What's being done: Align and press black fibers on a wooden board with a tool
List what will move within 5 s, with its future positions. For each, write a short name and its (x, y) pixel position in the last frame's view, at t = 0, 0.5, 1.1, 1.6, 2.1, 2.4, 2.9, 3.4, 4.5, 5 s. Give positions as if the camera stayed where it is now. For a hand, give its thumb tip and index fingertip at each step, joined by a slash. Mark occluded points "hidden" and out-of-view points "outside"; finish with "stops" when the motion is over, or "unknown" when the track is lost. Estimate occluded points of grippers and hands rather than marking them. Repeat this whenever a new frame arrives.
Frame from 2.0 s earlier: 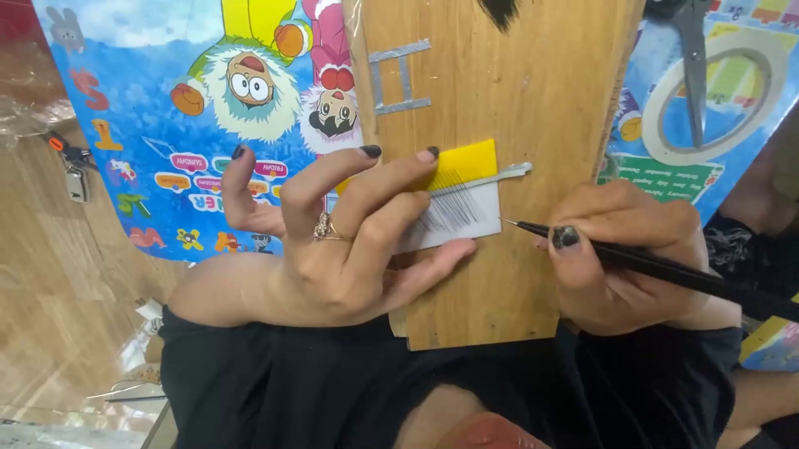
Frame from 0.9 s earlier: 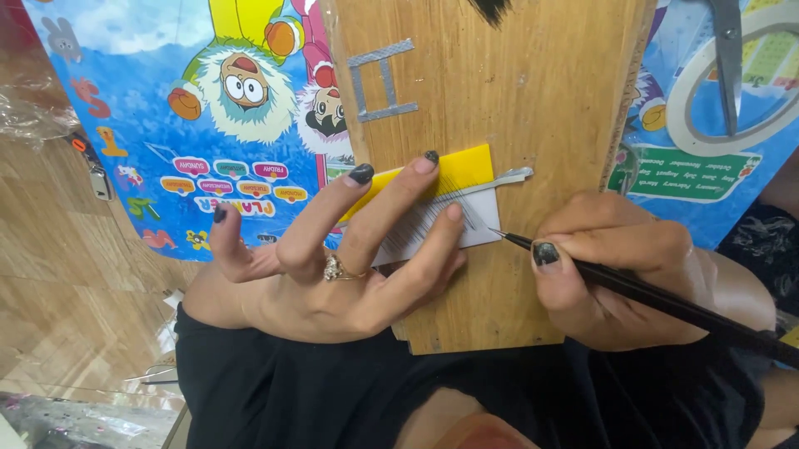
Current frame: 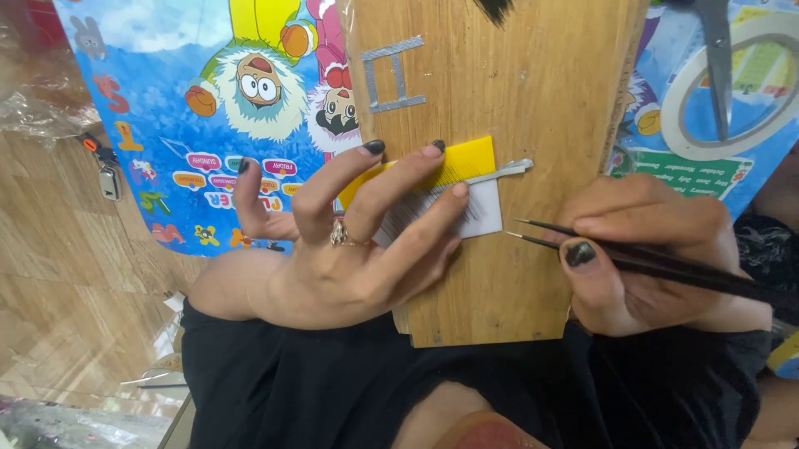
black tweezers: (652, 262) (705, 268) (756, 69) (776, 78) (784, 95) (723, 96) (685, 106) (632, 75) (654, 215) (635, 225)
left hand: (454, 224)/(455, 192) (483, 286)/(469, 182) (437, 274)/(440, 250) (432, 266)/(429, 248) (451, 238)/(395, 147) (513, 192)/outside (322, 203)/(228, 131) (257, 228)/(249, 151) (442, 193)/(389, 155) (457, 194)/(407, 157)
right hand: (571, 243)/(568, 219) (583, 202)/(596, 197) (612, 19)/(633, 15) (633, 23)/(656, 26) (607, 45)/(631, 53) (573, 62)/(587, 74) (525, 84)/(534, 86) (488, 69)/(500, 81) (546, 172)/(560, 168) (533, 206)/(533, 209)

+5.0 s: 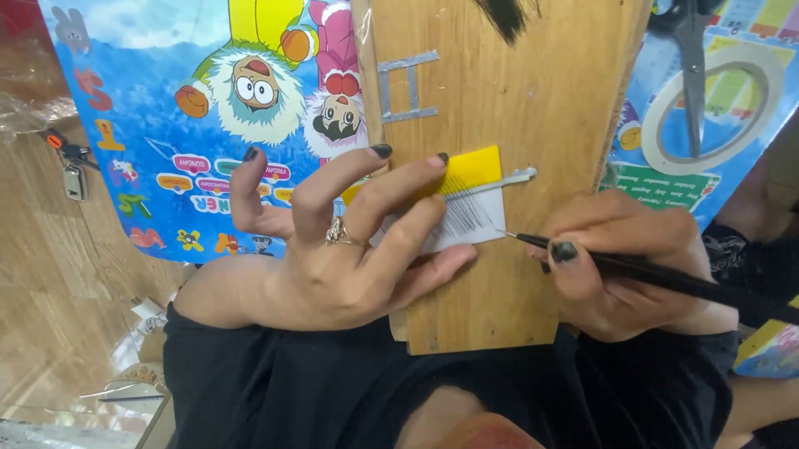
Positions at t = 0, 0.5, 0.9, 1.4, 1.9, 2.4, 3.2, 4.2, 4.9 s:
black tweezers: (655, 276) (643, 273) (641, 268) (638, 268) (633, 267) (631, 271) (716, 220) (690, 209) (706, 197)
left hand: (479, 240)/(430, 202) (474, 234)/(431, 205) (472, 231)/(432, 201) (482, 230)/(462, 181) (479, 228)/(465, 179) (475, 232)/(462, 185) (507, 298)/(515, 169) (457, 277)/(497, 181) (400, 194)/(363, 243)
right hand: (552, 250)/(549, 251) (557, 257)/(569, 231) (550, 246)/(567, 217) (540, 247)/(536, 249) (541, 246)/(534, 238) (549, 264)/(555, 229) (594, 218)/(609, 219) (584, 211)/(587, 207) (599, 185)/(592, 183)

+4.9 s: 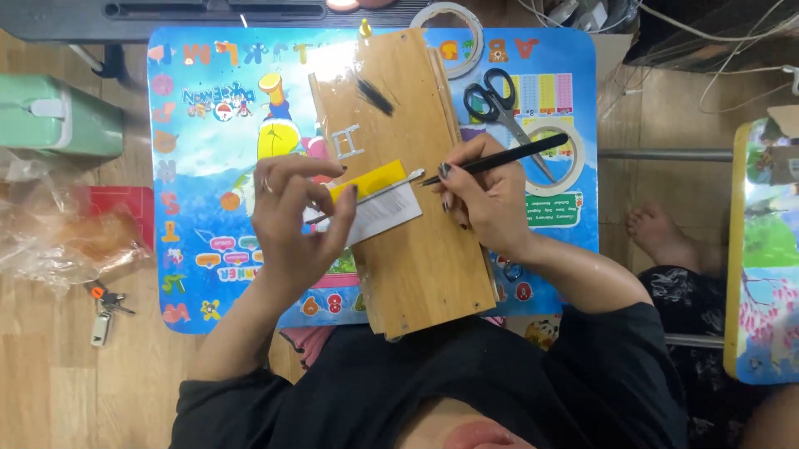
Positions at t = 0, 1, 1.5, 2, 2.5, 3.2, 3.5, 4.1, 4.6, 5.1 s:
black tweezers: (494, 160) (497, 60) (483, 62) (484, 84) (498, 65) (498, 63) (497, 75) (495, 75) (501, 65) (500, 64)
left hand: (346, 187)/(330, 217) (286, 119)/(280, 121) (285, 129)/(311, 142) (294, 135)/(317, 150) stops
right hand: (445, 167)/(446, 171) (437, 61)/(445, 67) (426, 64)/(436, 65) (426, 79)/(435, 81) (435, 63)/(448, 59) (436, 61)/(450, 64) (427, 73)/(436, 75) (425, 72)/(436, 74) (443, 66)/(453, 67) (440, 67)/(451, 70)

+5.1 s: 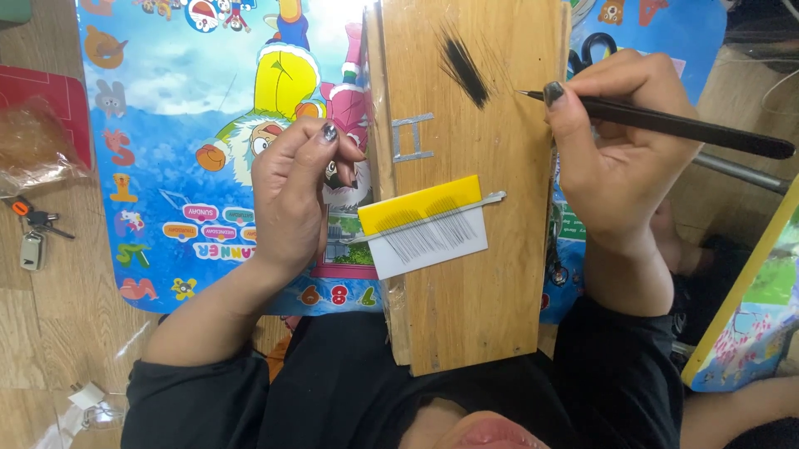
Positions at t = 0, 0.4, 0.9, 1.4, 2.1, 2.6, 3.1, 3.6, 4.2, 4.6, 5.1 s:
black tweezers: (658, 121) (659, 126) (627, 154) (615, 156) (653, 152) (636, 139) (661, 144) (684, 127) (672, 172) (663, 199) (651, 216)
left hand: (327, 136)/(355, 157) (327, 136)/(357, 157) (326, 139)/(357, 160) (322, 136)/(353, 157) (323, 136)/(354, 160) (323, 140)/(354, 161) (316, 134)/(348, 158) (313, 114)/(349, 133) (314, 119)/(337, 140) (311, 125)/(335, 143) (315, 140)/(337, 161)
right hand: (560, 87)/(576, 98) (566, 89)/(580, 100) (546, 102)/(562, 112) (537, 105)/(552, 112) (543, 100)/(562, 104) (548, 98)/(569, 101) (566, 95)/(580, 106) (588, 98)/(601, 103) (573, 160)/(583, 161) (568, 194)/(572, 191) (562, 211)/(572, 217)

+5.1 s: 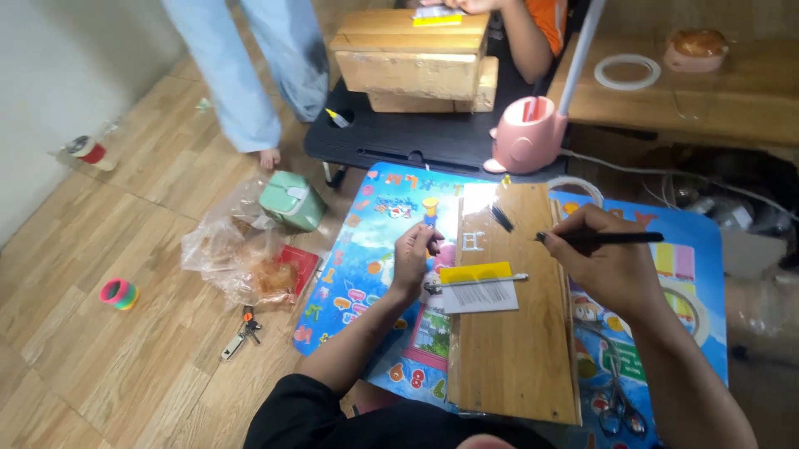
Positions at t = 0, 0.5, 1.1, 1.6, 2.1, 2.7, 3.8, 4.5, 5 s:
black tweezers: (599, 238) (618, 262) (626, 257) (643, 259) (640, 236) (575, 235) (582, 232) (599, 223) (553, 244)
left hand: (431, 228)/(440, 243) (430, 245)/(441, 259) (428, 235)/(440, 247) (417, 248)/(422, 260) (275, 277)/(262, 270) (421, 269)/(405, 247) (438, 274)/(431, 260) (436, 273)/(431, 263) (436, 284)/(436, 274)
right hand: (547, 236)/(554, 242) (552, 258)/(562, 260) (562, 256)/(575, 257) (581, 260)/(587, 254) (626, 236)/(628, 249) (523, 242)/(534, 246) (550, 249)/(554, 251) (549, 244)/(555, 245) (534, 254)/(535, 258)

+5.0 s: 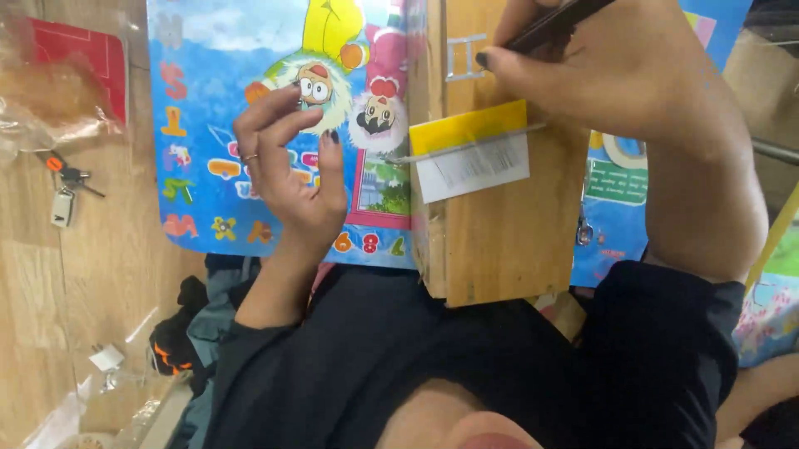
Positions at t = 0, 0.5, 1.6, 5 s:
black tweezers: (544, 29) (625, 58) (597, 36) outside
left hand: (323, 134)/(321, 114) (330, 131)/(333, 115) (35, 138)/(5, 119) unknown
right hand: (504, 50)/(503, 60) (514, 53)/(537, 49) (503, 46)/(520, 33) outside

